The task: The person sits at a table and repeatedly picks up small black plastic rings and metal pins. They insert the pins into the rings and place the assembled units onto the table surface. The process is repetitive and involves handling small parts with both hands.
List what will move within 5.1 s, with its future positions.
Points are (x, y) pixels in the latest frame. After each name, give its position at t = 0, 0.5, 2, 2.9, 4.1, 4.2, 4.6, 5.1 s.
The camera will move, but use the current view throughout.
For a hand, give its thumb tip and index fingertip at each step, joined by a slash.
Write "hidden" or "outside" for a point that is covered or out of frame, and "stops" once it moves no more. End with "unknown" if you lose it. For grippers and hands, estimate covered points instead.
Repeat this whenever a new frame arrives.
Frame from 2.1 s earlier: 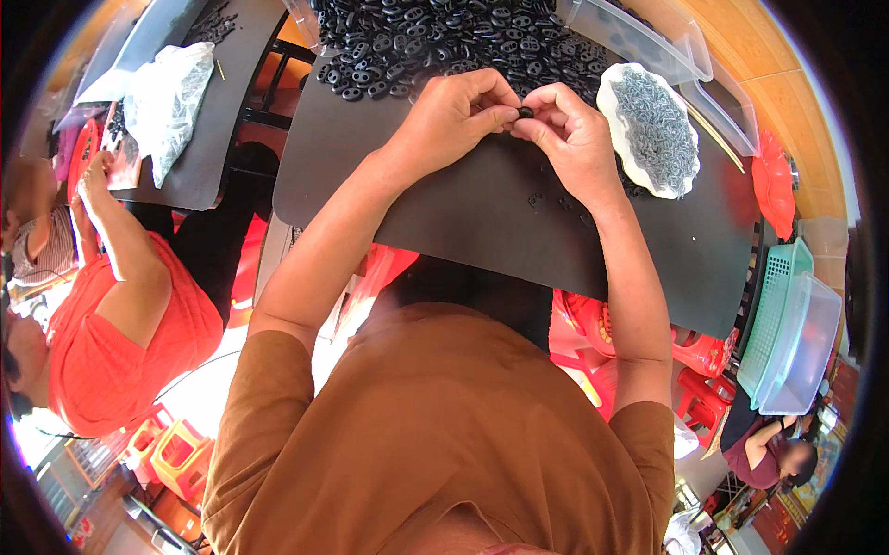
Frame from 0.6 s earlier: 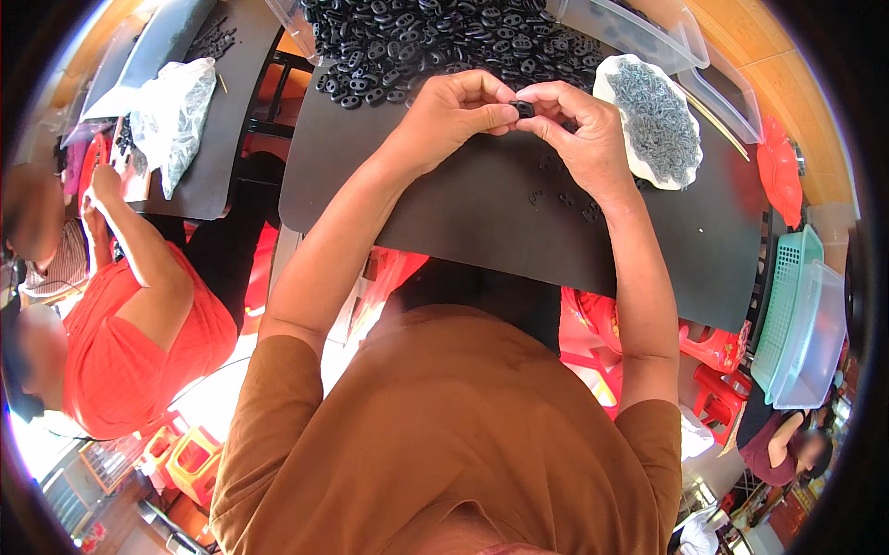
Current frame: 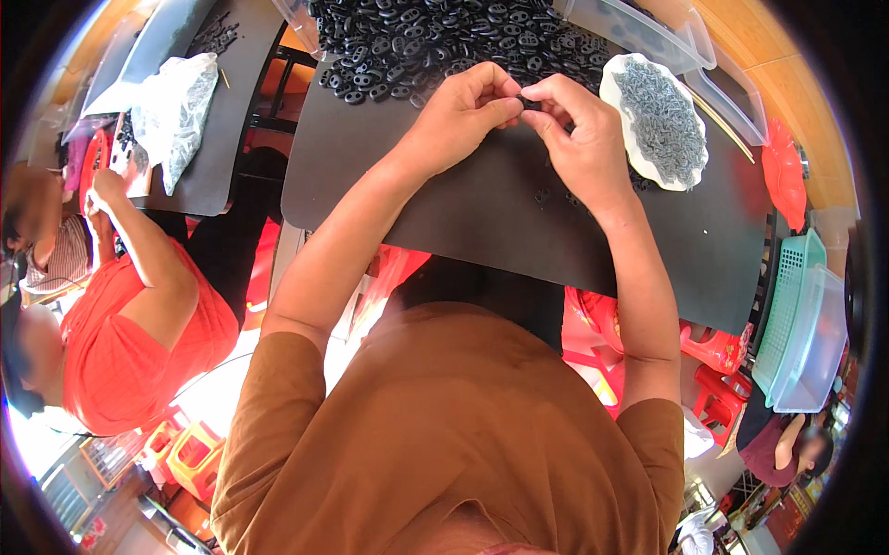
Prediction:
left hand: (520, 107)/(516, 103) (515, 111)/(513, 106) (517, 94)/(517, 83) (518, 101)/(525, 93) (523, 119)/(521, 109) (523, 114)/(520, 107) (525, 126)/(530, 118) (527, 102)/(535, 106)
right hand: (527, 112)/(530, 98) (529, 112)/(531, 102) (545, 92)/(535, 78) (543, 94)/(535, 88) (538, 108)/(524, 100) (537, 111)/(524, 100) (533, 114)/(530, 106) (530, 101)/(534, 95)

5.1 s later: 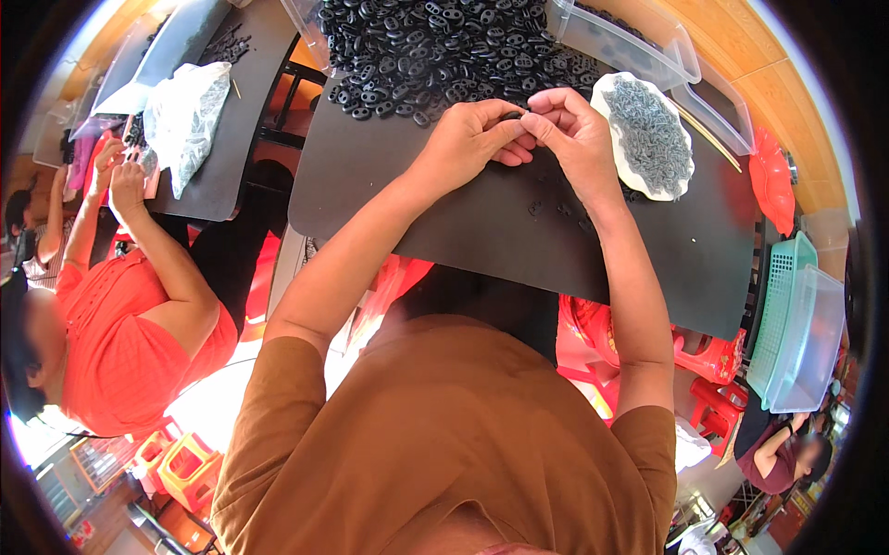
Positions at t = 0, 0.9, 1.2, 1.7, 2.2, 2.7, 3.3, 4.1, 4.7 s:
black oval plastic ring: (514, 115) (516, 104) (521, 108) (524, 116) (515, 125) (508, 133) (509, 137) (504, 123) (593, 54)
left hand: (524, 120)/(531, 124) (506, 107)/(514, 97) (510, 112)/(517, 101) (514, 122)/(515, 113) (504, 129)/(508, 120) (500, 136)/(507, 125) (501, 137)/(505, 127) (496, 127)/(499, 116) (493, 128)/(497, 120)
right hand: (526, 119)/(530, 114) (531, 120)/(541, 111) (531, 123)/(541, 113) (530, 126)/(539, 119) (519, 132)/(524, 122) (515, 140)/(522, 131) (516, 138)/(523, 134) (510, 127)/(515, 126) (513, 128)/(514, 126)

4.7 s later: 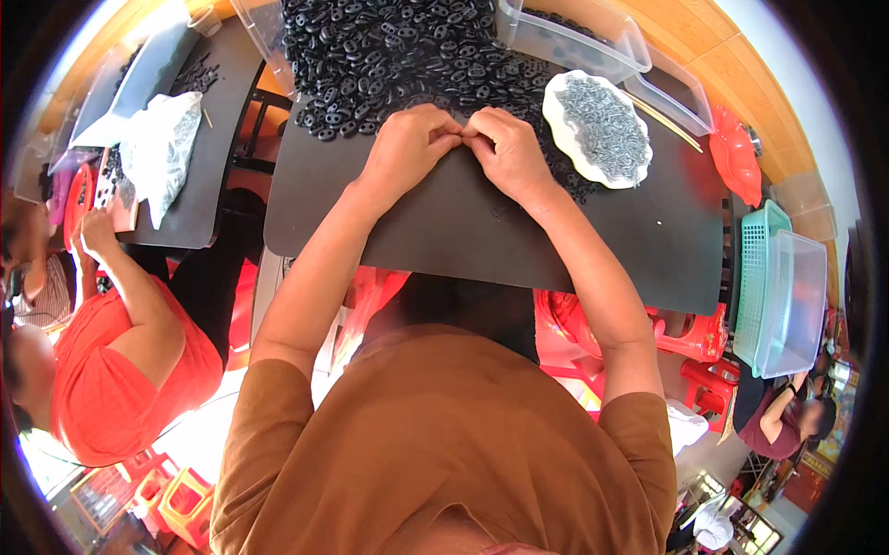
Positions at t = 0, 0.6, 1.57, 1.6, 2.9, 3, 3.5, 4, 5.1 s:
black oval plastic ring: (543, 57) (616, 2) hidden hidden hidden hidden hidden hidden hidden
small black plastic insert: hidden hidden hidden hidden (498, 128) (499, 128) (505, 108) (502, 108) (511, 123)
left hand: (454, 138)/(457, 130) (459, 139)/(463, 130) (503, 124)/(505, 126) (505, 125)/(507, 128) (492, 128)/(493, 122) (491, 127)/(493, 122) (501, 111)/(499, 102) (497, 111)/(498, 99) (506, 128)/(505, 127)
right hand: (472, 136)/(473, 135) (626, 13)/(632, 1) (583, 126)/(579, 119) (584, 126)/(580, 121) (591, 130)/(590, 123) (594, 130)/(589, 121) (575, 128)/(576, 125) (580, 119)/(587, 115) (521, 124)/(521, 119)

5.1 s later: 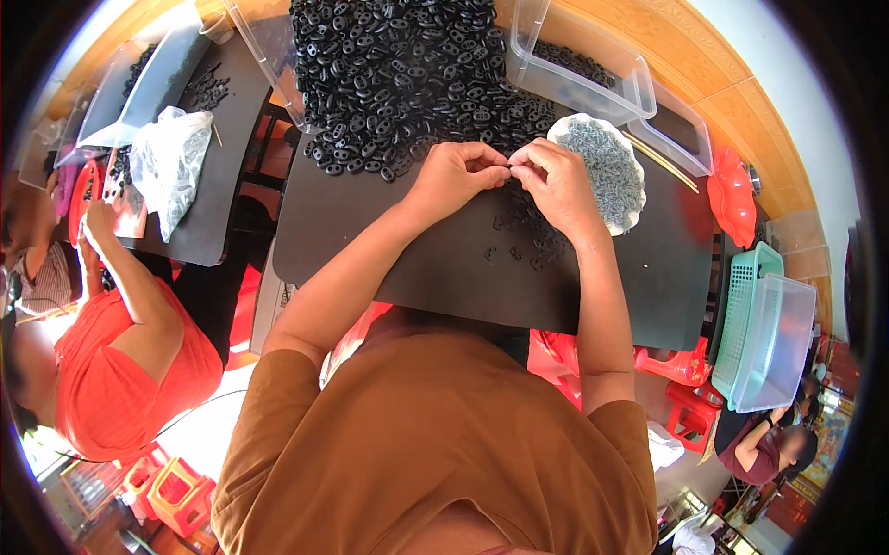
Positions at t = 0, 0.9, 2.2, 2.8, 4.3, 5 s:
small black plastic insert: (508, 166) (511, 164) (513, 168) (510, 168) (487, 170) hidden
left hand: (504, 171)/(503, 168) (506, 168)/(507, 169) (508, 171)/(505, 175) (505, 172)/(503, 175) (469, 117)/(472, 111) (481, 160)/(482, 152)
right hand: (517, 169)/(519, 165) (523, 162)/(524, 158) (524, 169)/(520, 160) (520, 168)/(522, 168) (491, 173)/(490, 167) (492, 165)/(491, 156)

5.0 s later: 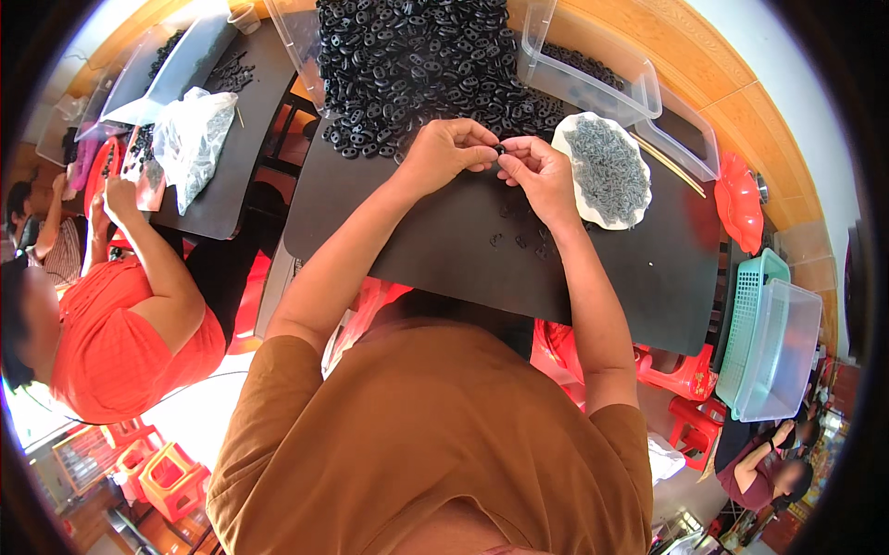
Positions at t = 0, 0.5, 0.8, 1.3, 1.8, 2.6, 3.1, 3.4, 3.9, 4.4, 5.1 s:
black oval plastic ring: (499, 148) (503, 148) (508, 150) (497, 155) (486, 148) (490, 154) (488, 164) (488, 170) (485, 168) (485, 169) hidden
left hand: (491, 151)/(492, 144) (492, 149)/(492, 147) (474, 152)/(474, 140) (492, 154)/(501, 145) (476, 150)/(481, 140) (480, 158)/(483, 148) (478, 165)/(481, 158) (477, 168)/(481, 162) stops
right hand: (501, 156)/(501, 147) (500, 159)/(501, 150) (506, 161)/(506, 151) (501, 165)/(501, 152) (492, 165)/(493, 163) (491, 167)/(499, 161) (486, 173)/(491, 160) (491, 174)/(496, 162) (490, 173)/(495, 169) stops

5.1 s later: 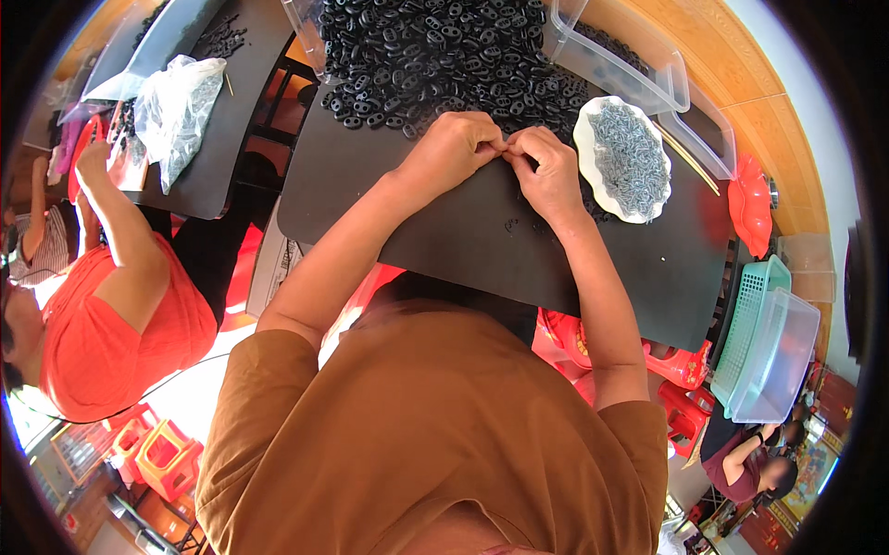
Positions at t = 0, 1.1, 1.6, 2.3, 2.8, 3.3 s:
small black plastic insert: hidden hidden (521, 128) (524, 147) (523, 134) (521, 143)
left hand: (496, 148)/(495, 144) (465, 147)/(469, 137) (515, 127)/(518, 129) (521, 146)/(524, 143) (513, 139)/(519, 135) (516, 146)/(519, 149)
right hand: (511, 151)/(519, 152) (606, 84)/(608, 70) (603, 157)/(603, 149) (614, 160)/(620, 158) (620, 147)/(619, 142) (618, 144)/(615, 140)

